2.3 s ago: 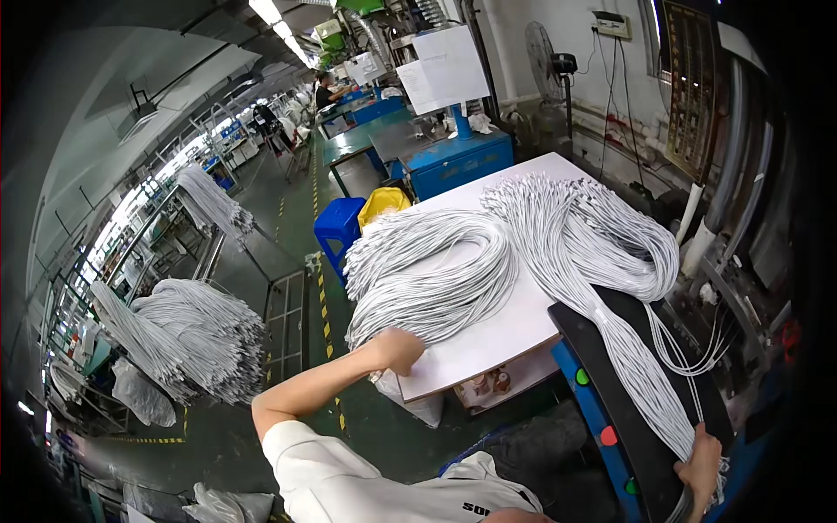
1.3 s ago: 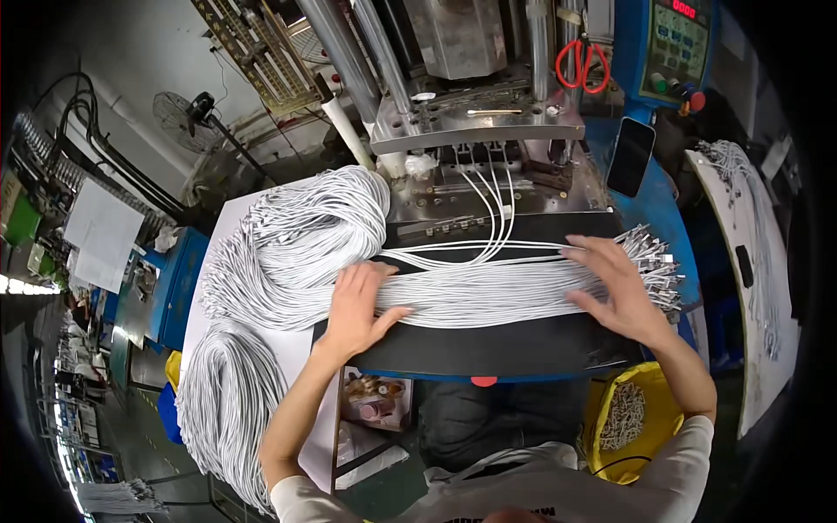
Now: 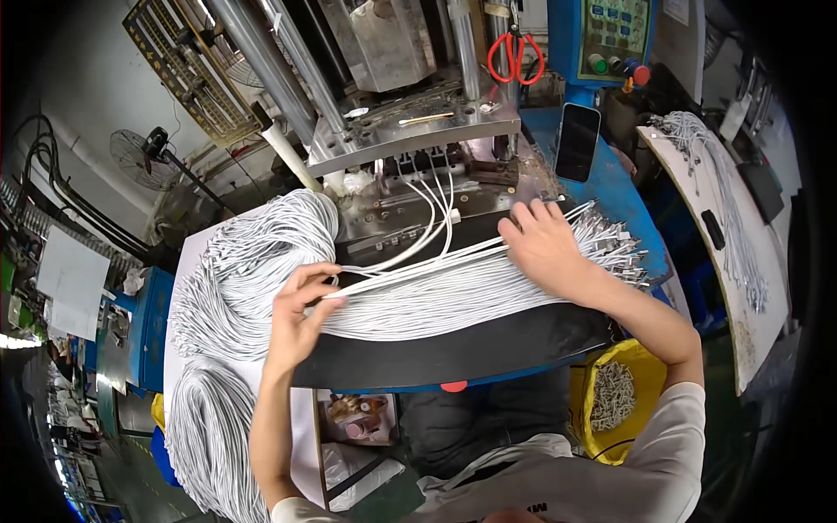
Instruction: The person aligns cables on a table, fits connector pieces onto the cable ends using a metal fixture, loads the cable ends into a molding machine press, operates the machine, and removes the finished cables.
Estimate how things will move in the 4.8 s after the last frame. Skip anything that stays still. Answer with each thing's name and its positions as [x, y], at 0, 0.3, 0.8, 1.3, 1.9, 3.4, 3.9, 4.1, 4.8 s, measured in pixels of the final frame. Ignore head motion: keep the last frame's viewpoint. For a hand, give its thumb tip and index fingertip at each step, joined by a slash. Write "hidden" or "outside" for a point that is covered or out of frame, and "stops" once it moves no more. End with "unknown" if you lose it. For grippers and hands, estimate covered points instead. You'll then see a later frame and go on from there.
metal fixture bar: [399, 237] [399, 237] [399, 237] [403, 237] [476, 260] [455, 293] [469, 287] [482, 298] [518, 239]
small bunch of white cables: [425, 265] [474, 315] [429, 366] [430, 366] [422, 378] [431, 378] [441, 371] [469, 377] [484, 323]
left hand: [344, 302]/[341, 291] [456, 375]/[462, 350] [449, 320]/[469, 327] [437, 303]/[444, 299] [445, 321]/[450, 322] [425, 307]/[440, 316] [434, 309]/[449, 324] [442, 321]/[454, 330] [439, 212]/[450, 221]
right hand: [514, 250]/[512, 235] [521, 248]/[510, 231] [479, 302]/[454, 244] [457, 223]/[448, 207] [470, 264]/[470, 279] [445, 326]/[452, 310] [456, 310]/[470, 304] [476, 317]/[488, 308] [460, 136]/[468, 129]

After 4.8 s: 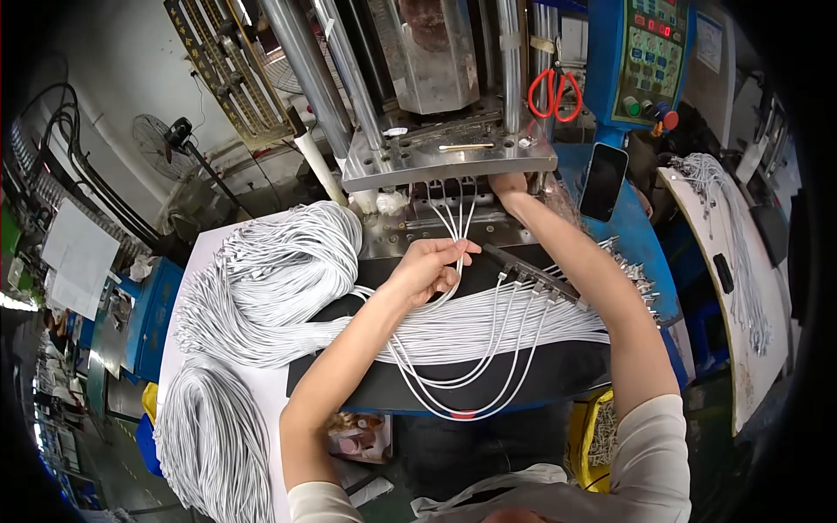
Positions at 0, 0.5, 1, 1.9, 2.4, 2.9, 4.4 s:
metal fixture bar: [534, 272] [534, 272] [529, 271] [475, 192] [468, 191] [459, 190] hidden
metal fixture bar: [458, 187] [463, 205] [446, 242] stops
small bunch of white cables: [459, 246] [365, 242] [342, 261] hidden hidden hidden hidden
small bunch of white cables: [497, 360] [497, 360] [497, 360] [469, 251] stops
white plastic molding sprue: hidden [455, 225] [434, 254] stops
left hand: [463, 241]/[472, 252] [362, 257]/[374, 268] [432, 253]/[430, 293] [474, 224]/[463, 226] [483, 233]/[446, 172] [459, 485]/[471, 450] [322, 185]/[326, 188]
right hand: [484, 166]/[492, 159] [484, 199]/[498, 201] [541, 282]/[555, 272] [487, 164]/[481, 154] [466, 208]/[455, 175] [546, 421]/[524, 368] [331, 270]/[363, 274]

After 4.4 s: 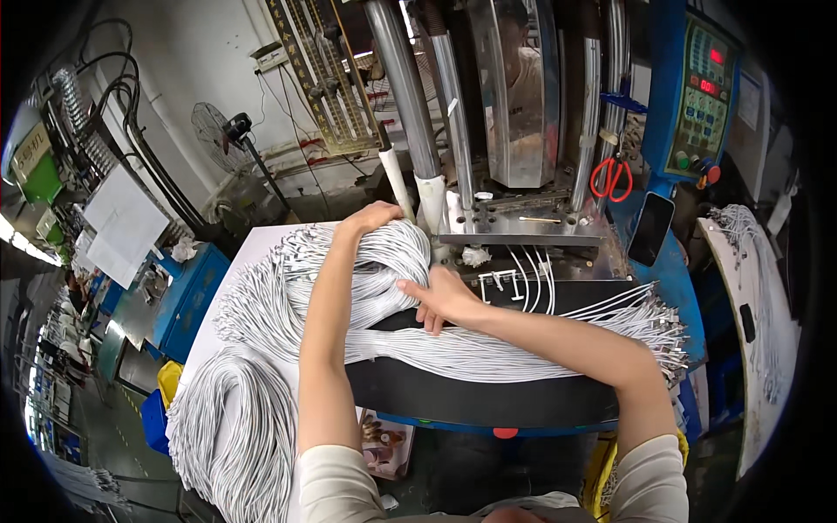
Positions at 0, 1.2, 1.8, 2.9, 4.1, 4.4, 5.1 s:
metal fixture bar: [510, 273] [510, 273] [485, 280] [510, 278] [510, 278] [510, 278] [579, 322]
small bunch of white cables: hidden hidden hidden [497, 318] [530, 408] [507, 411] [495, 416]
looped white cable bundle: [373, 268] [352, 256] stops
left hand: [396, 202]/[398, 206] [456, 367]/[461, 324] [438, 293]/[444, 284] [468, 318]/[469, 298] [550, 362]/[560, 370] [524, 371]/[531, 377] [512, 366]/[514, 367]
right hand: [403, 287]/[428, 294] [592, 284]/[591, 257] [500, 276]/[501, 271] [499, 325]/[494, 310] [571, 340]/[558, 323] [564, 325]/[549, 295] [576, 345]/[577, 339]

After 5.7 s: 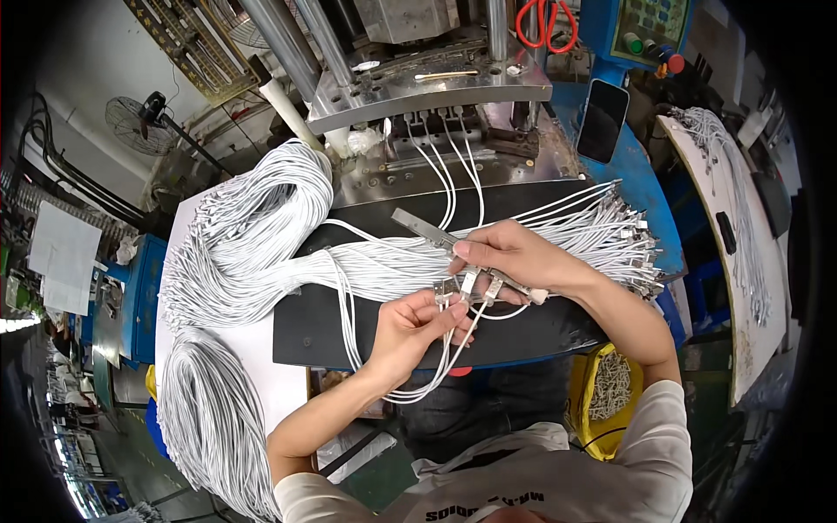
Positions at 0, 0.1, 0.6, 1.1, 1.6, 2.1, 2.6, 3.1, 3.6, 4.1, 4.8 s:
metal fixture bar: [442, 127] [442, 127] [442, 127] [442, 127] [442, 127] [442, 127] [452, 112] [427, 133] [415, 158] stops
metal fixture bar: [468, 255] [472, 257] [479, 258] [476, 251] [473, 259] [511, 256] [547, 192] [547, 192] [538, 185] [481, 113] [448, 113]
small bunch of white cables: [458, 190] [458, 190] [458, 190] [458, 190] [458, 190] [458, 190] [472, 172] [381, 183] [298, 188] hidden hidden
small bunch of white cables: [445, 360] [448, 358] [450, 360] [447, 358] [452, 362] [495, 357] [503, 303] [503, 303] [503, 303] [481, 187] [460, 185]
left hand: [460, 310]/[464, 306] [461, 312]/[465, 308] [451, 299]/[464, 308] [445, 292]/[462, 313] [448, 298]/[462, 314] [452, 309]/[459, 299] [478, 165]/[484, 173] [379, 176]/[396, 187] [281, 150]/[299, 195] [512, 243]/[486, 234] [464, 146]/[427, 119]
right hand: [455, 250]/[466, 275] [461, 245]/[470, 273] [463, 295]/[462, 280] [473, 297]/[465, 270] [462, 303]/[472, 282] [504, 290]/[516, 276] [482, 91]/[483, 87] [456, 114]/[457, 116] [545, 205]/[561, 191] [514, 131]/[526, 142] [467, 124]/[458, 109]

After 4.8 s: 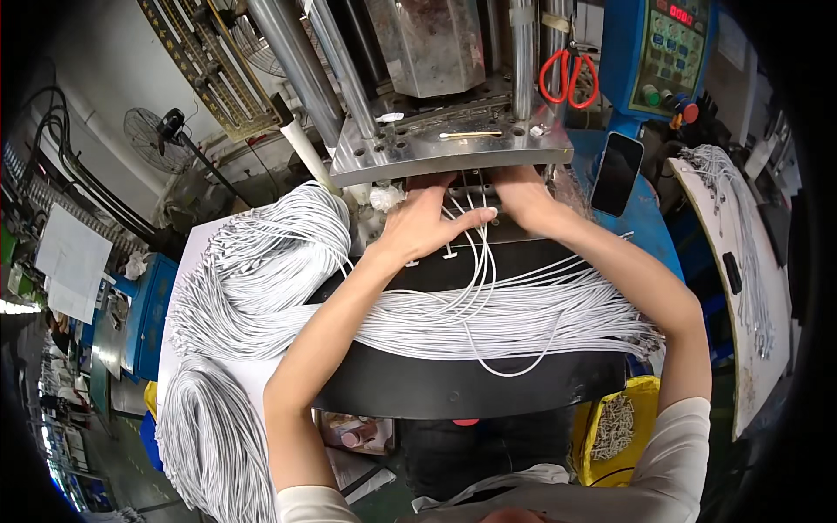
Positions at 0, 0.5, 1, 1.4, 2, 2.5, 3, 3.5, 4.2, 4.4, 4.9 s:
metal fixture bar: [444, 230] [444, 230] [444, 230] [444, 230] [444, 230] [445, 246] [446, 260] [460, 257] stops
small bunch of white cables: [480, 248] [487, 258] [487, 258] [487, 258] [487, 258] [397, 237] [488, 250] stops
small bunch of white cables: hidden hidden hidden hidden hidden hidden hidden hidden [383, 285] [391, 282] [437, 313]
white plastic molding sprue: [432, 252] [432, 252] [432, 252] [432, 252] [432, 252] [432, 252] [456, 264] [662, 455] hidden hidden hidden
left hand: [487, 214]/[452, 179] [481, 455]/[501, 411] [372, 412]/[401, 443] [375, 412]/[408, 445] [444, 482]/[451, 475] [380, 320]/[408, 296] [387, 304]/[382, 272] [464, 437]/[477, 420] [355, 293]/[357, 271] [369, 298]/[370, 277] [414, 333]/[405, 321]
right hand: [489, 182]/[480, 166] [531, 364]/[524, 295] [569, 411]/[562, 354] [567, 416]/[561, 357] [628, 308]/[621, 271] [441, 253]/[441, 260] [484, 259]/[485, 254] [622, 314]/[607, 298] [412, 305]/[407, 279] [409, 301]/[413, 288] [486, 310]/[482, 299]

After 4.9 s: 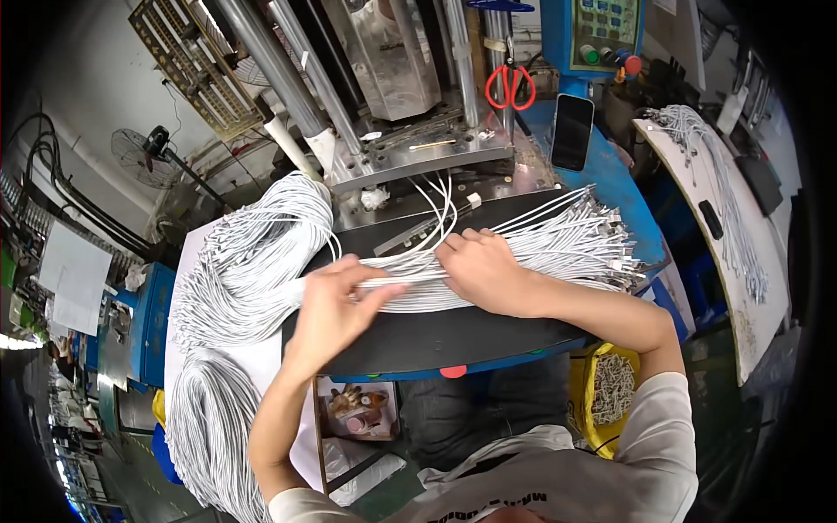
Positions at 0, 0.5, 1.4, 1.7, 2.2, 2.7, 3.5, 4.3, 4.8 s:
metal fixture bar: [426, 226] [426, 226] [429, 232] [511, 242] [448, 268] [456, 284] [456, 295] [519, 230] [524, 230]
small bunch of white cables: [412, 275] [437, 254] [432, 362] [427, 365] [431, 369] [438, 372] [437, 378] [501, 312] [506, 308]
left hand: [393, 292]/[384, 282] [345, 279]/[343, 279] [442, 307]/[445, 310] [438, 310]/[443, 310] [445, 319]/[446, 315] [448, 326]/[456, 324] [434, 311]/[451, 331] [411, 273]/[409, 258] [446, 201]/[457, 212]
right hand: [456, 270]/[451, 260] [543, 234]/[539, 222] [484, 222]/[477, 202] [534, 275]/[534, 257] [439, 269]/[452, 286] [454, 277]/[460, 294] [449, 330]/[456, 307] [511, 220]/[518, 202] [467, 115]/[469, 106]

